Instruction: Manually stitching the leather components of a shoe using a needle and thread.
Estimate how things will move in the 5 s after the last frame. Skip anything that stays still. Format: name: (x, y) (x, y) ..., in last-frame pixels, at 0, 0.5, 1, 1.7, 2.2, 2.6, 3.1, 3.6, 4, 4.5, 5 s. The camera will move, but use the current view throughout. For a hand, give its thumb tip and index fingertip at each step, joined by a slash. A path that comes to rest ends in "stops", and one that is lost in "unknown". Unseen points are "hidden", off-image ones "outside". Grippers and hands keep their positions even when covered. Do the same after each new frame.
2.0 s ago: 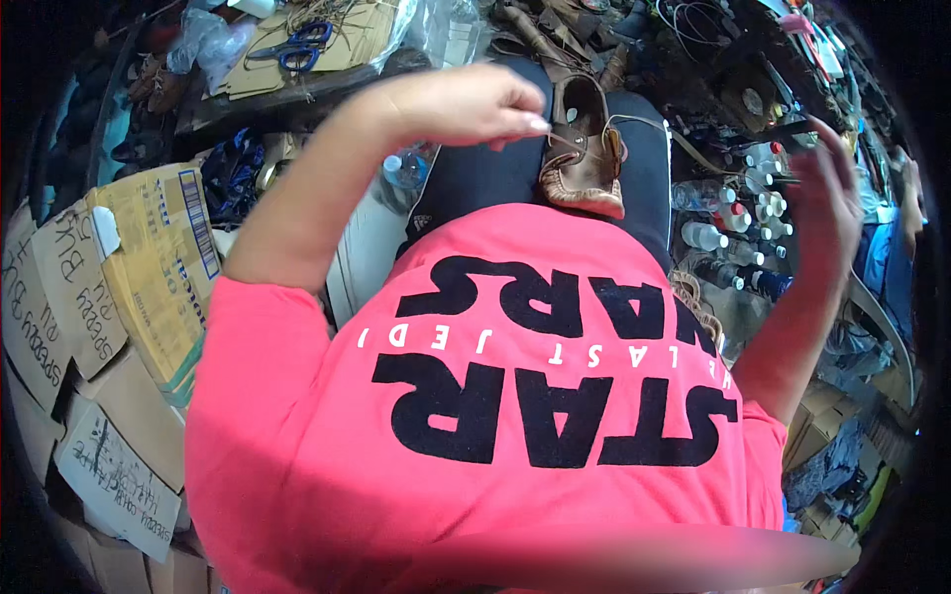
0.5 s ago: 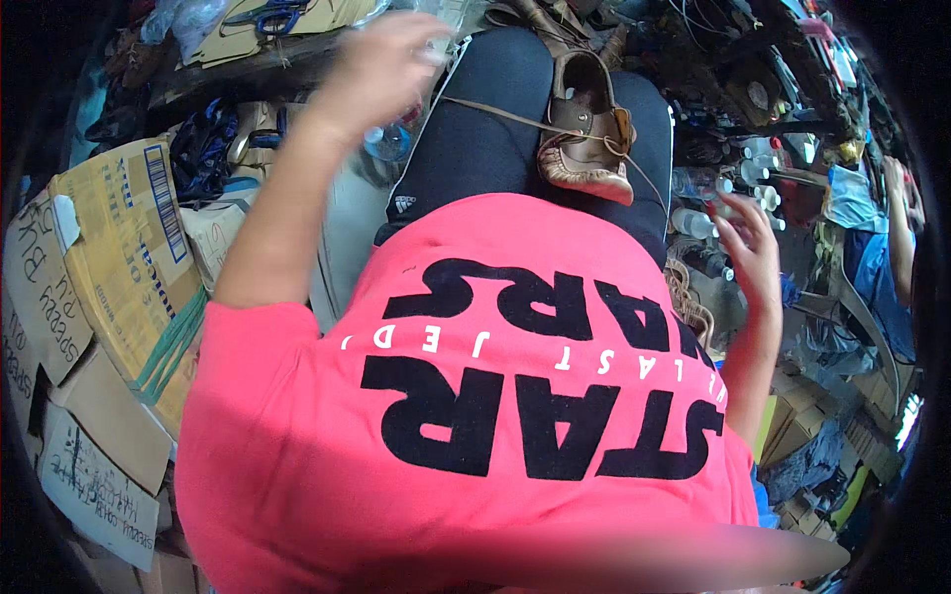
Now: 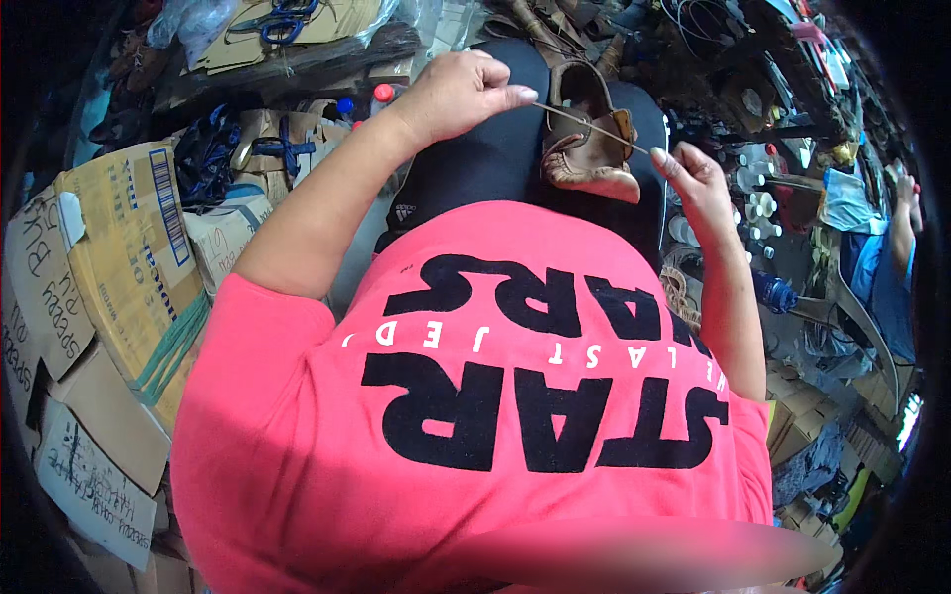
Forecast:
tan stitching thread: (588, 125) (657, 187) (709, 113) (647, 175) (544, 84) (650, 199) (429, 132) (443, 142) stops
blue-handled scissors: (276, 24) (276, 24) (276, 24) (276, 24) (276, 24) (276, 24) (276, 24) (290, 14) (205, 3) (681, 85) (670, 266)
left hand: (529, 96)/(480, 97) (532, 158)/(521, 142) (658, 47)/(646, 26) (618, 159)/(584, 134) (489, 35)/(444, 37) (578, 83)/(592, 72) (341, 127)/(348, 136) (309, 38)/(300, 33) (222, 2)/(217, 7) (613, 167)/(639, 145) (581, 170)/(581, 159)
right hand: (656, 156)/(674, 179) (692, 220)/(684, 231) (703, 180)/(669, 173) (662, 200)/(645, 184) (666, 225)/(675, 254) (715, 283)/(700, 284) (749, 183)/(732, 190) (672, 177)/(669, 184) (656, 157)/(649, 163) (705, 113)/(647, 90) (693, 304)/(663, 284)

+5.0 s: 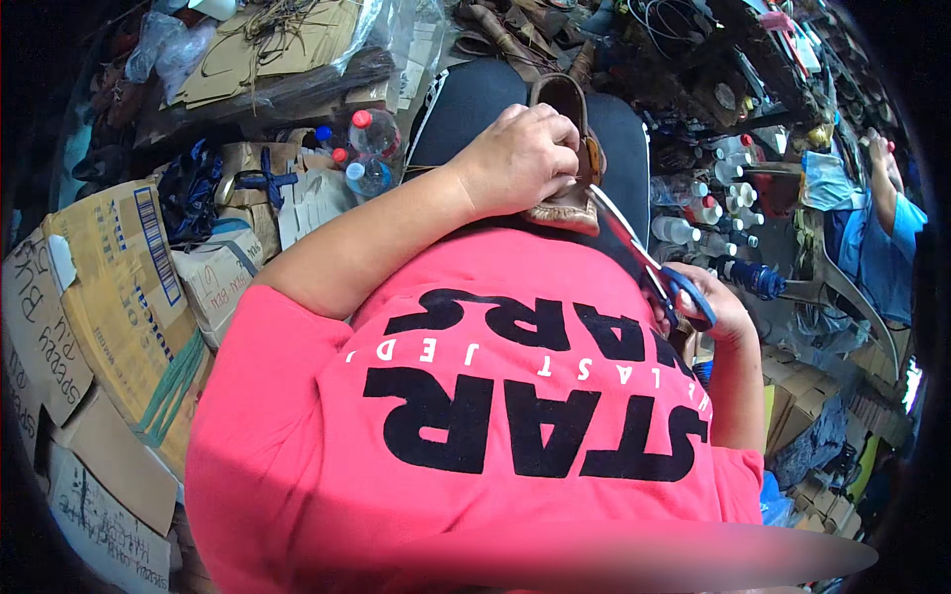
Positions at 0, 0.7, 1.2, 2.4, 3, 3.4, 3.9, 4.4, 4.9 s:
brown leather shoe upper: (576, 160) (570, 154) (569, 153) (579, 135) (561, 141) stops
tan stitching thread: (423, 166) (423, 166) (423, 166) (361, 174) (285, 89) outside outside outside outside
blue-handled scissors: (657, 270) (645, 251) (634, 238) (472, 19) (265, 47) stops
left hand: (562, 184)/(561, 173) (560, 180)/(554, 171) (562, 202)/(561, 194) (573, 201)/(567, 190) (376, 89)/(384, 92) (456, 26)/(463, 29) (562, 9)/outside outside outside
right hand: (682, 304)/(651, 288) (677, 269)/(635, 268) (649, 255)/(635, 259) (500, 47)/(486, 24) (321, 6)/(327, 4) (486, 4)/(455, 7) (581, 5)/(563, 12) outside outside

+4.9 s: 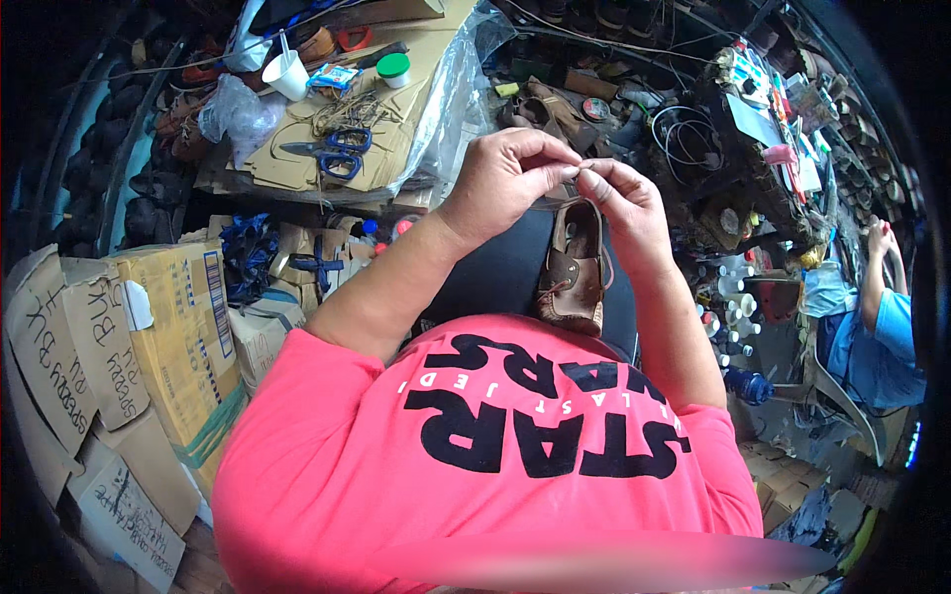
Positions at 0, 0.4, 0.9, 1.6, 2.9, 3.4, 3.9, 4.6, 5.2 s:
brown leather shoe upper: (574, 270) (574, 270) (574, 270) (574, 270) (574, 270) (577, 268) (665, 231) (531, 217) (564, 209)
tan stitching thread: (578, 175) (568, 235) (566, 245) (564, 242) (664, 235) (685, 279) hidden hidden hidden
left hand: (565, 173)/(571, 162) (566, 188)/(576, 182) (580, 210)/(582, 203) (560, 213)/(564, 204) (450, 177)/(453, 175) (604, 186)/(587, 208) (655, 208)/(665, 200) (558, 203)/(586, 216) (582, 205)/(604, 208)
right hand: (586, 177)/(573, 174) (588, 195)/(579, 193) (597, 217)/(582, 215) (582, 228)/(577, 227) (779, 284)/(770, 274) unknown

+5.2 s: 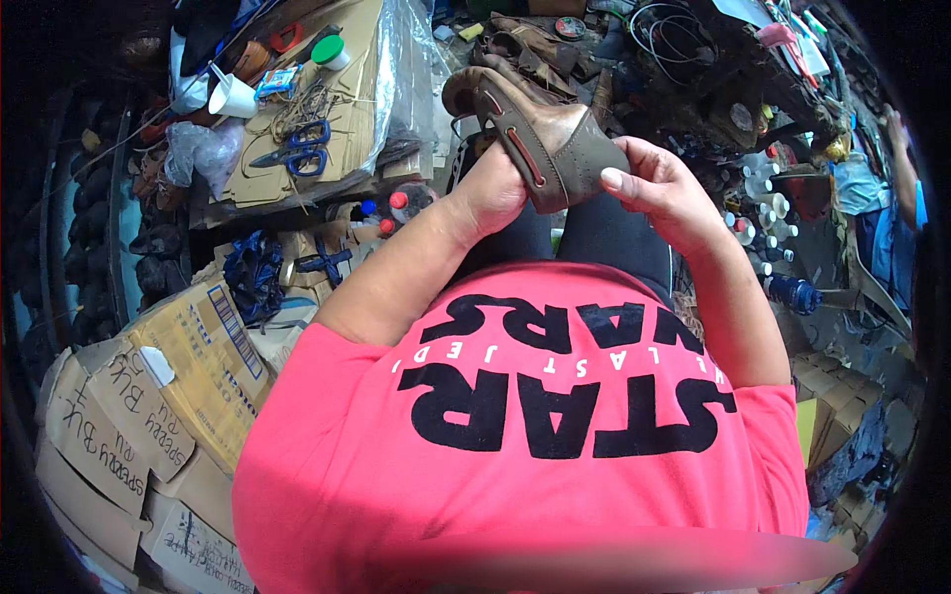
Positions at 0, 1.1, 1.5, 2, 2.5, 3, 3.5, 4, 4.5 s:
brown leather shoe upper: (538, 141) (590, 146) (611, 164) (585, 207) (580, 204) (575, 199) (575, 198) (582, 198) (584, 197)
left hand: (558, 131)/(587, 128) (600, 136)/(626, 135) (600, 114)/(632, 124) (567, 176)/(595, 186) (563, 167)/(589, 178) (560, 161)/(585, 171) (561, 161)/(586, 171) (569, 163)/(591, 170) (574, 157)/(595, 165)
right hand: (606, 172)/(596, 168) (649, 207)/(624, 183) (644, 184)/(625, 160) (607, 195)/(597, 200) (628, 208)/(619, 199) (599, 211)/(585, 202) (598, 206)/(586, 197) (597, 211)/(581, 201) (615, 185)/(605, 171)

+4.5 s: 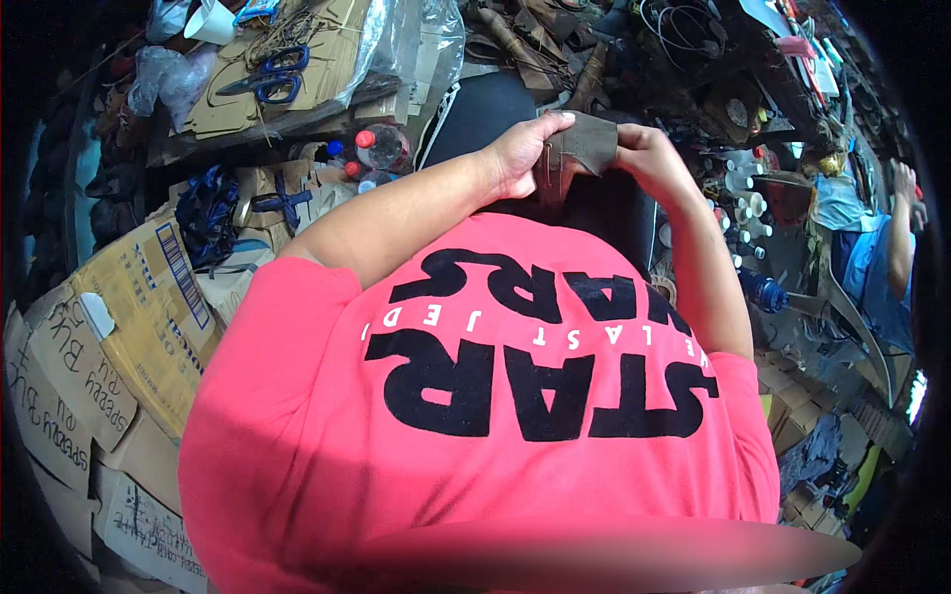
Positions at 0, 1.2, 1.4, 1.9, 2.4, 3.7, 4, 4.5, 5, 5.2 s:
tan stitching thread: hidden hidden (615, 179) (594, 186) (589, 187) (573, 174) stops
left hand: (568, 114)/(587, 126) (588, 134)/(599, 138) (598, 170)/(609, 146) (586, 178)/(604, 151) (587, 176)/(605, 149) (554, 151)/(568, 151) (561, 152)/(572, 153) (561, 154)/(575, 151) (536, 157)/(534, 154) (560, 161)/(559, 150)

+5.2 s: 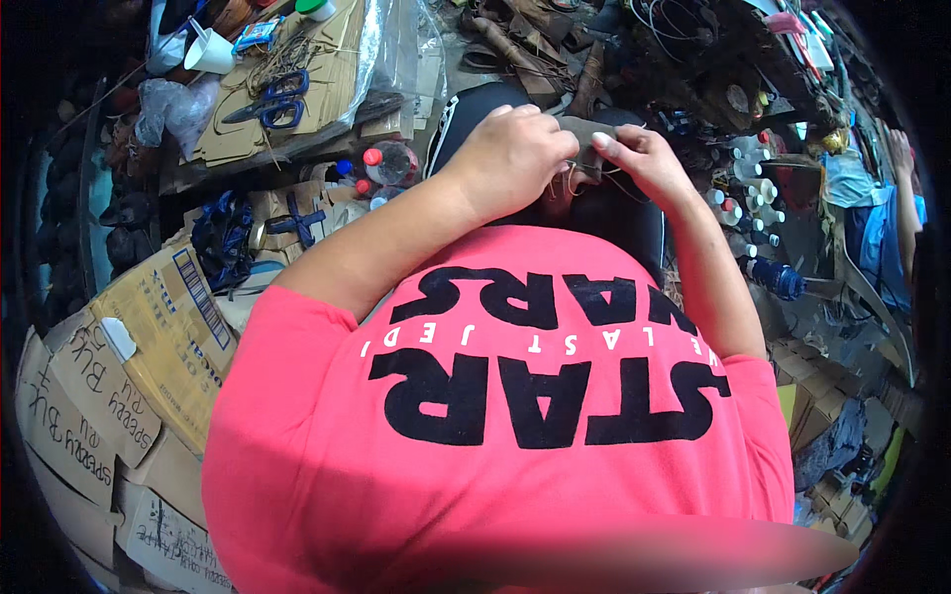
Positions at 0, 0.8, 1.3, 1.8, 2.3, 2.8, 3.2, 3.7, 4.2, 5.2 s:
brown leather shoe upper: (584, 153) (573, 151) (575, 144) (575, 145) (571, 152) (573, 161) (518, 158) (541, 148) (561, 145) (556, 142)
tan stitching thread: (580, 178) (589, 167) (525, 145) (478, 116) (490, 151) (490, 151) (490, 151) (615, 108) (678, 139) (552, 144)
left hand: (562, 164)/(561, 154) (537, 156)/(541, 152) (384, 155)/(405, 144) (260, 53)/(279, 80) (360, 110)/(361, 94) (567, 123)/(588, 138) (485, 109)/(536, 115) (519, 97)/(554, 108) (535, 106)/(573, 113) (539, 96)/(572, 113)
right hand: (593, 136)/(606, 155) (571, 138)/(569, 152) (592, 126)/(596, 143) (588, 138)/(597, 152) (616, 164)/(610, 127) (609, 156)/(606, 117) (596, 135)/(583, 86) (647, 103)/(649, 98) (803, 145)/(795, 142) (591, 149)/(584, 139)

